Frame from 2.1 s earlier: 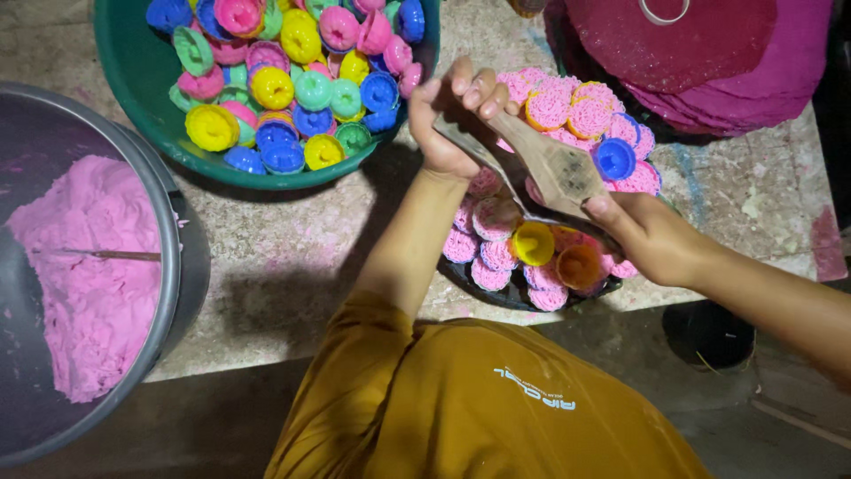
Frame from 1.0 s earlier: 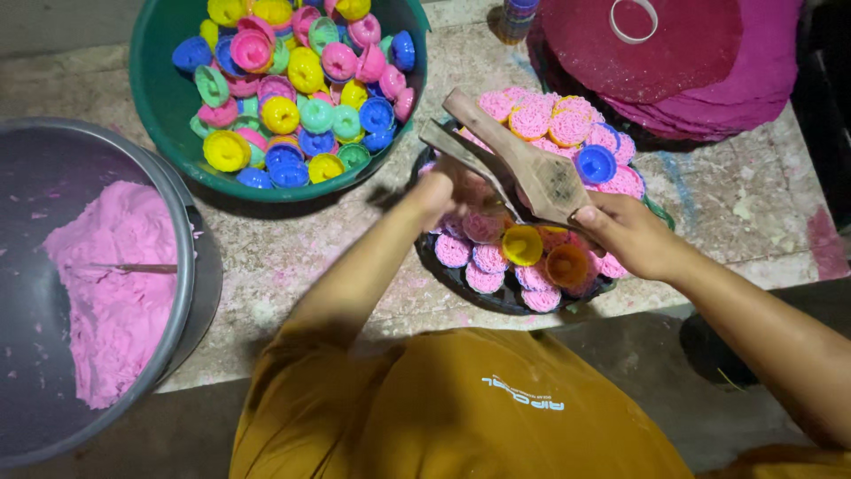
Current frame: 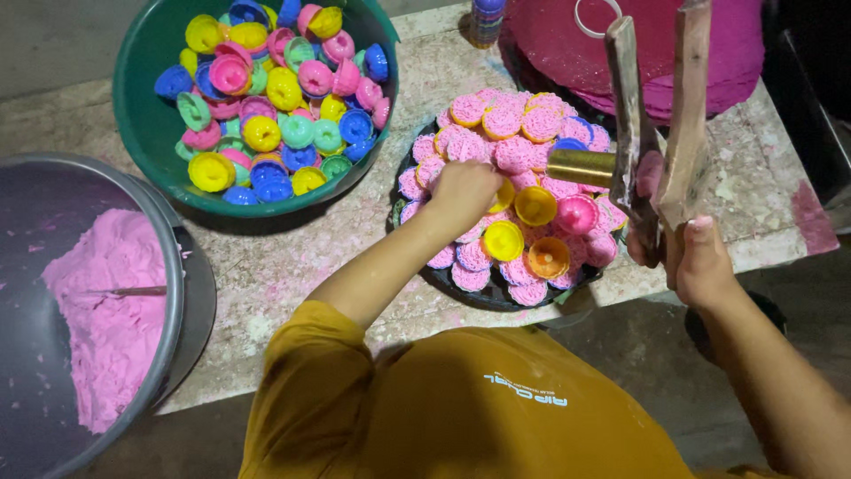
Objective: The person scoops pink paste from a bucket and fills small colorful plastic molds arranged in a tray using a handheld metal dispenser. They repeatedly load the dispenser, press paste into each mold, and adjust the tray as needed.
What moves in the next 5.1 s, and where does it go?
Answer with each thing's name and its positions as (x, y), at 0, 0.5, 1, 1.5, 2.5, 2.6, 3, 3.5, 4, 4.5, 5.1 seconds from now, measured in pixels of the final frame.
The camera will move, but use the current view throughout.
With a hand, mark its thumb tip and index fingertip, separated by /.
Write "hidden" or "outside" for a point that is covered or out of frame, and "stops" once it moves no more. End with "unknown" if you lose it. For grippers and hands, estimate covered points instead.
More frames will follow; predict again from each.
wooden lever press with brass nozzle: (658, 166) (569, 169) (522, 172) (519, 170) (596, 138) (558, 191) (534, 386) (470, 409) (452, 286) (437, 265) (341, 241)
left hand: (489, 193)/(487, 192) (495, 123)/(504, 125) (414, 92)/(434, 119) (424, 89)/(434, 114) (501, 206)/(511, 136) (536, 222)/(554, 143) (533, 407)/(541, 387) (413, 399)/(446, 377) (421, 328)/(448, 318) (428, 309)/(434, 306) (368, 272)/(370, 246)
right hand: (710, 223)/(638, 218) (616, 199)/(603, 247) (560, 192)/(566, 205) (551, 191)/(554, 194) (601, 200)/(608, 200) (588, 259)/(617, 239) (615, 428)/(568, 320) (595, 438)/(610, 410) (581, 206)/(541, 202) (754, 247)/(774, 220) (512, 181)/(511, 174)

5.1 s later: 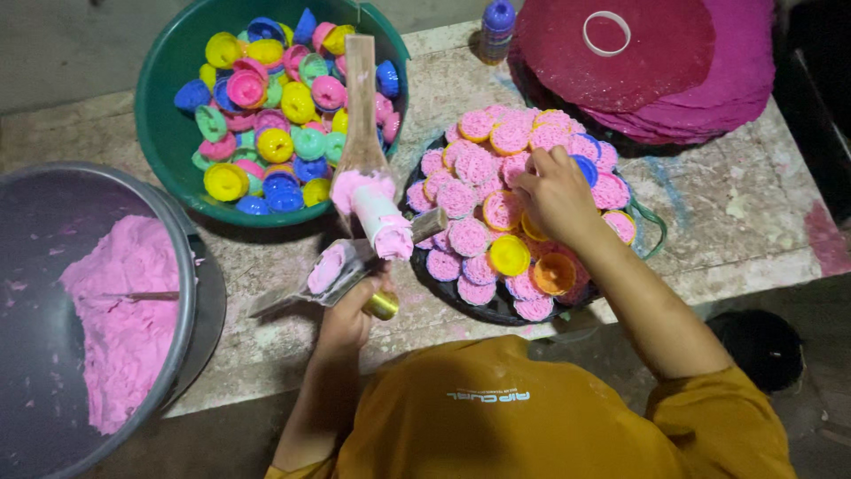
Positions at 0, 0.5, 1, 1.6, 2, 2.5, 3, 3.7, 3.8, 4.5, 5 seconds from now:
wooden lever press with brass nozzle: (348, 253) (328, 257) (428, 227) (428, 231) (373, 244) (379, 275) (384, 332) outside outside outside outside
small yellow plastic mold: (503, 210) (503, 194) (460, 186) (579, 135) (512, 198) (500, 214) (470, 266) hidden hidden hidden hidden
thin wooden spatula: (133, 295) (133, 295) (133, 295) (133, 295) (133, 295) (133, 295) (133, 295) hidden hidden hidden (59, 365)
left hand: (374, 283)/(377, 258) (363, 264)/(360, 254) (447, 224)/(431, 198) (456, 235)/(420, 198) (407, 248)/(374, 220) (401, 266)/(370, 237) (372, 325)/(326, 298) (22, 416)/outside (23, 412)/outside outside outside
right hand: (518, 197)/(518, 190) (515, 181)/(516, 176) (472, 226)/(490, 187) (587, 168)/(630, 128) (528, 187)/(530, 178) (510, 194)/(523, 187) (435, 352)/(402, 375) (164, 291)/(164, 269) (156, 274)/(156, 258) (129, 335)/(133, 326) (62, 354)/(60, 350)

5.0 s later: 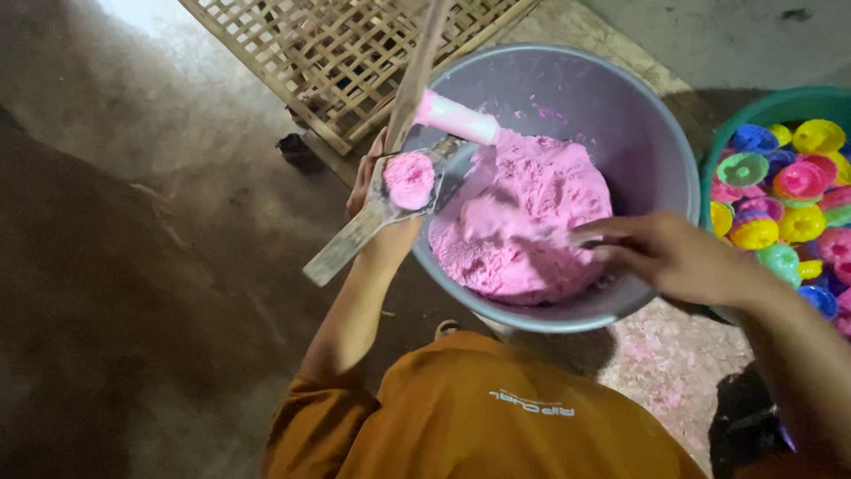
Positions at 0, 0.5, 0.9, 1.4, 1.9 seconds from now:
wooden lever press with brass nozzle: (406, 173) (516, 222) (481, 217) (507, 234) (503, 219)
thin wooden spatula: (548, 238) (564, 253) (581, 269) (594, 278) (626, 260)
left hand: (437, 182)/(409, 149) (527, 243)/(520, 203) (493, 243)/(493, 202) (505, 260)/(506, 201) (521, 256)/(518, 217)
right hand: (602, 257)/(579, 240) (606, 269)/(593, 245) (693, 329)/(667, 292) (583, 303)/(577, 281) (609, 282)/(609, 263)

